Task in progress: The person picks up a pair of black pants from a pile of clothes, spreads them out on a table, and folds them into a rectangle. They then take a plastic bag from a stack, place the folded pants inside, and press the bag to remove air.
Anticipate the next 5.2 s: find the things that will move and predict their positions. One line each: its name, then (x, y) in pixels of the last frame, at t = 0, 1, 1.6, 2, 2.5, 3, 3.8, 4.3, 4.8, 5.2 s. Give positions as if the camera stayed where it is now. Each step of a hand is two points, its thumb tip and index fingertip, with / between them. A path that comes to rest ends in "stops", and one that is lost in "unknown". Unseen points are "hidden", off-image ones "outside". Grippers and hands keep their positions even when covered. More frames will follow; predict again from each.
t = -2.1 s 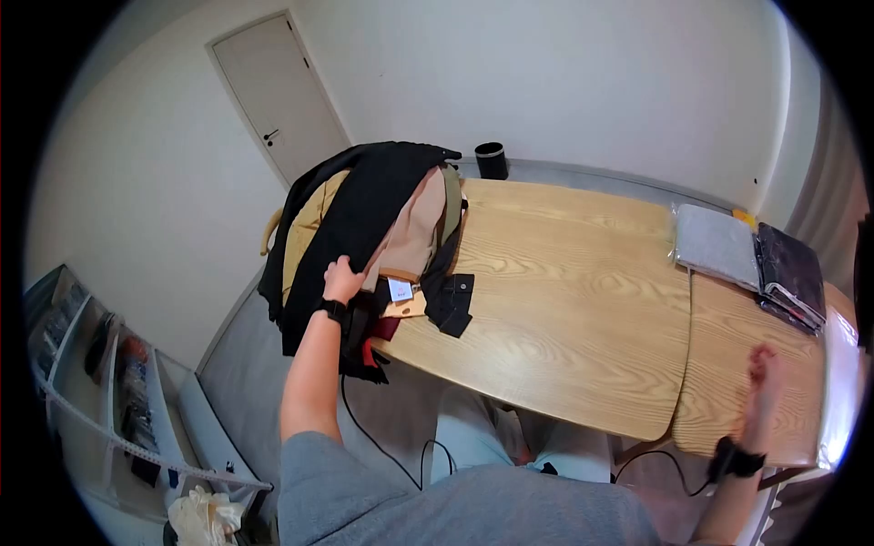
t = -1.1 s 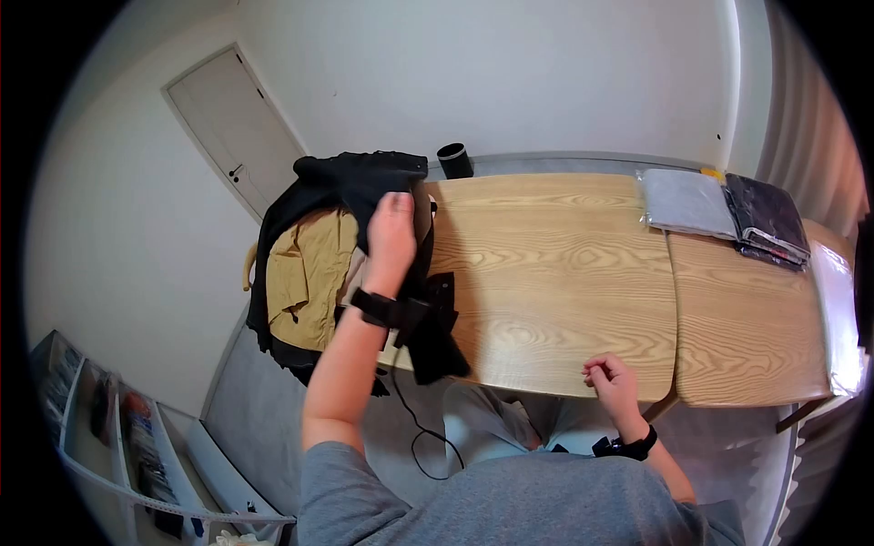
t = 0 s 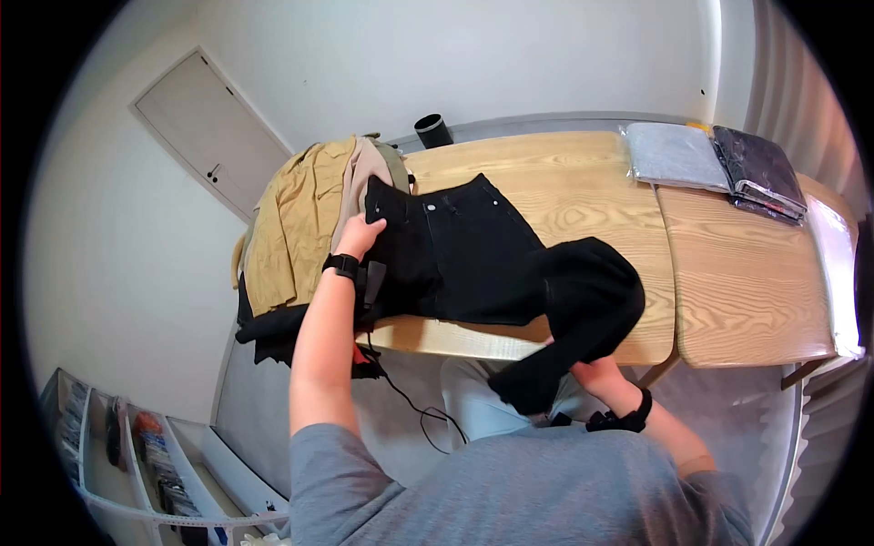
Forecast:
black pants: (478, 273) (302, 443) (281, 438) (303, 425) (291, 407) (275, 386) (293, 422) (279, 421) (193, 429) (230, 454)
left hand: (384, 217)/(379, 217) (212, 440)/(204, 425) (208, 456)/(207, 443) (253, 458)/(251, 447) (248, 428)/(249, 427) (303, 398)/(265, 382) (272, 433)/(232, 408) (235, 421)/(215, 403) (97, 490)/(89, 471) unknown
right hand: (556, 352)/(551, 335) (382, 425)/(350, 394) (329, 350)/(323, 339) (319, 348)/(317, 346) (297, 346)/(296, 344) (282, 369)/(277, 369) (290, 395)/(285, 389) (315, 409)/(298, 372) (395, 411)/(379, 387) (393, 401)/(384, 396)

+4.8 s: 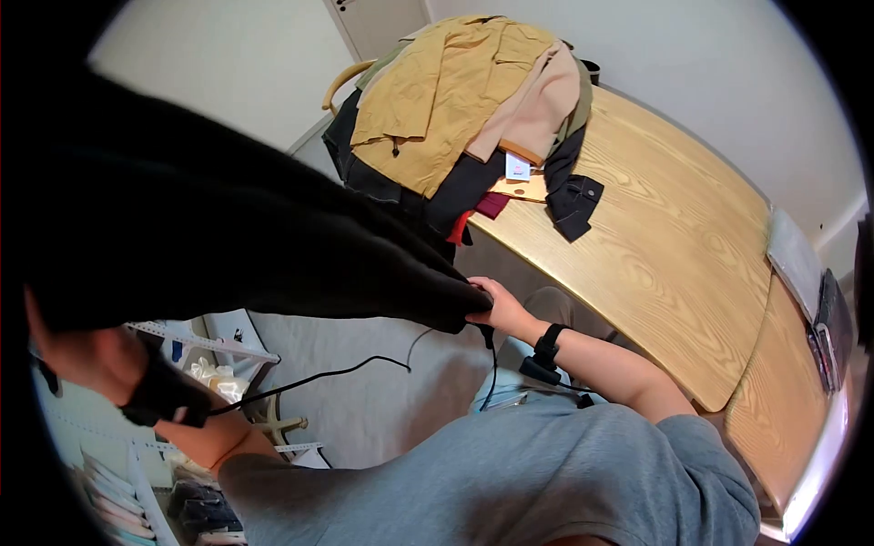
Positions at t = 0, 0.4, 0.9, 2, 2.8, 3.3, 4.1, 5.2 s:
black pants: (232, 232) (316, 303) hidden (782, 361) (755, 351) (764, 360) (736, 345) (755, 321)
right hand: (468, 312)/(466, 280) (510, 308)/(503, 298) (812, 420)/(819, 399) (824, 418)/(824, 419) (799, 442)/(797, 451) (804, 447)/(803, 452) (801, 445)/(796, 454) (700, 361)/(717, 333)

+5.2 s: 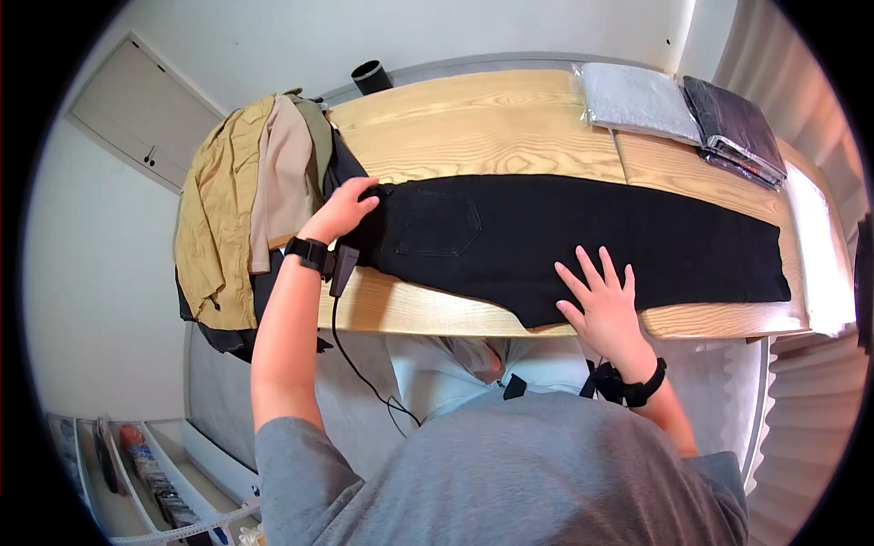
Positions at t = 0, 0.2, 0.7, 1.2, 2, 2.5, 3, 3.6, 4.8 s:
black pants: (567, 243) (568, 240) (578, 248) (578, 248) (578, 248) (576, 264) (570, 256) (601, 259) (571, 248)
left hand: (374, 196)/(376, 177) (383, 199)/(380, 184) (386, 182)/(376, 162) (530, 322)/(543, 285) (487, 317)/(511, 299) (493, 320)/(514, 294) (493, 319)/(511, 290) (492, 318)/(513, 291) (507, 270)/(490, 275)
right hand: (562, 302)/(561, 263) (561, 302)/(561, 264) (562, 299)/(562, 262) (566, 324)/(568, 278) (606, 326)/(611, 285) (652, 218)/(655, 205) (648, 208)/(657, 198) (716, 242)/(735, 215) (597, 281)/(606, 277)

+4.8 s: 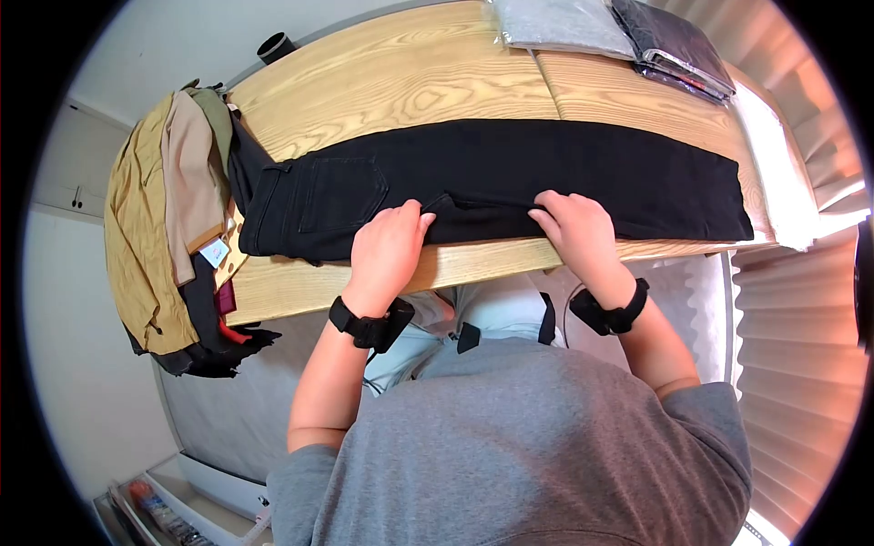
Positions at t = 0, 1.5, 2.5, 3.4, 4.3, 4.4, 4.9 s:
black pants: (498, 177) (545, 180) (546, 178) (507, 178) (502, 179) (502, 181) (517, 179)
left hand: (428, 215)/(410, 224) (453, 234)/(448, 198) unknown
right hand: (534, 210)/(543, 204) (751, 189)/(759, 178) (710, 195)/(721, 176) (682, 225)/(655, 181) (669, 201)/(690, 201) (672, 200)/(687, 194) (669, 179)/(672, 173)

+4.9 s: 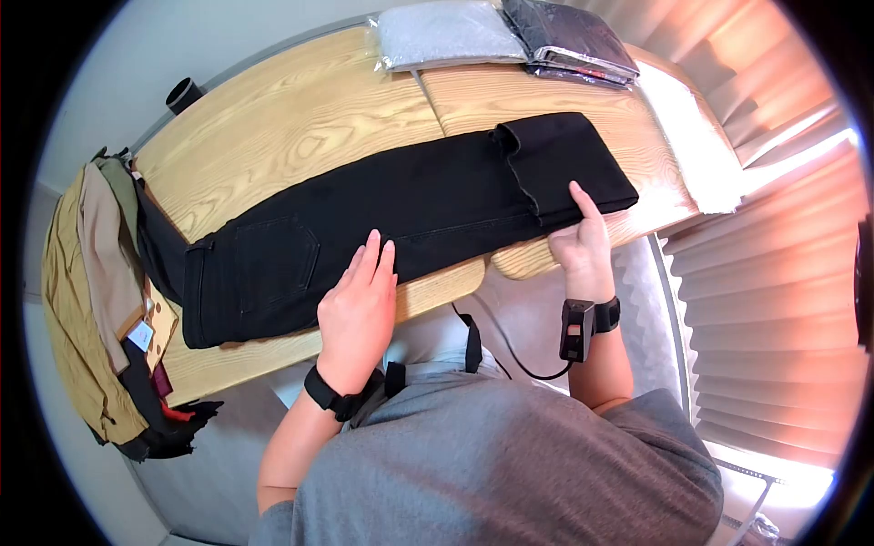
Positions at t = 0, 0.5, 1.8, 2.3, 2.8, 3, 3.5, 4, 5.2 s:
black pants: (410, 212) (370, 219) (330, 241) (402, 209) (427, 204) (418, 205) (381, 216) (394, 214) (382, 219)
left hand: (387, 273)/(389, 242) (389, 277)/(383, 245) (365, 303)/(314, 249) (394, 290)/(401, 240) (399, 293)/(403, 242) (395, 293)/(399, 240) (395, 293)/(399, 241) (435, 277)/(439, 220) (434, 275)/(441, 224)
right hand: (570, 181)/(573, 174) (496, 234)/(496, 182) (460, 236)/(446, 188) (563, 196)/(553, 184) (549, 212)/(555, 170) (557, 197)/(557, 170) (457, 222)/(448, 190) (506, 207)/(499, 171) (446, 241)/(438, 177)

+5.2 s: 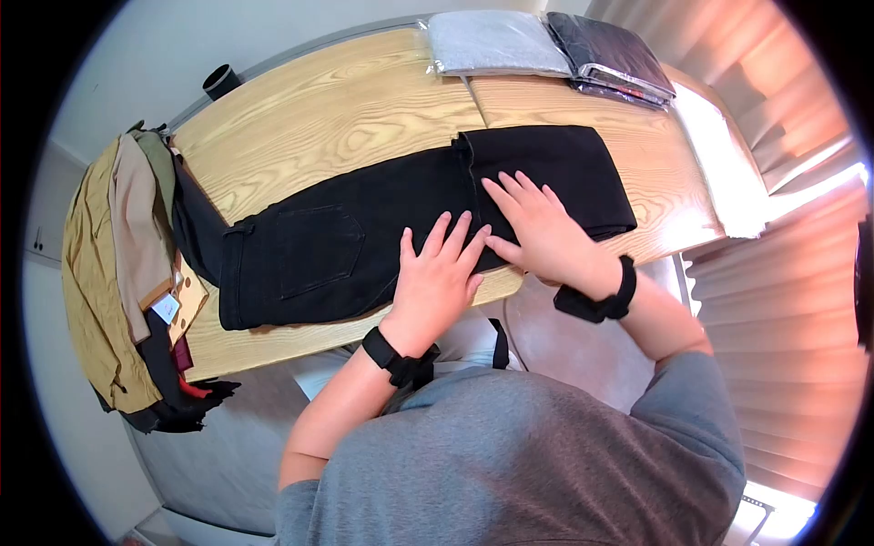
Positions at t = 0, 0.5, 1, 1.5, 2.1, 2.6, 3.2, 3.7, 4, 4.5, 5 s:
black pants: (430, 216) (429, 217) (437, 216) (445, 219) (458, 218) (461, 216) (444, 219) (415, 220) (414, 220) (408, 223) (315, 238)
right hand: (490, 243)/(488, 180) (522, 233)/(508, 195) (505, 256)/(494, 211) (605, 167)/(588, 142) (620, 219)/(634, 189) (630, 223)/(633, 183) (626, 219)/(618, 186) (575, 207)/(575, 192) (554, 213)/(557, 192) (531, 217)/(545, 194) (362, 275)/(318, 251)

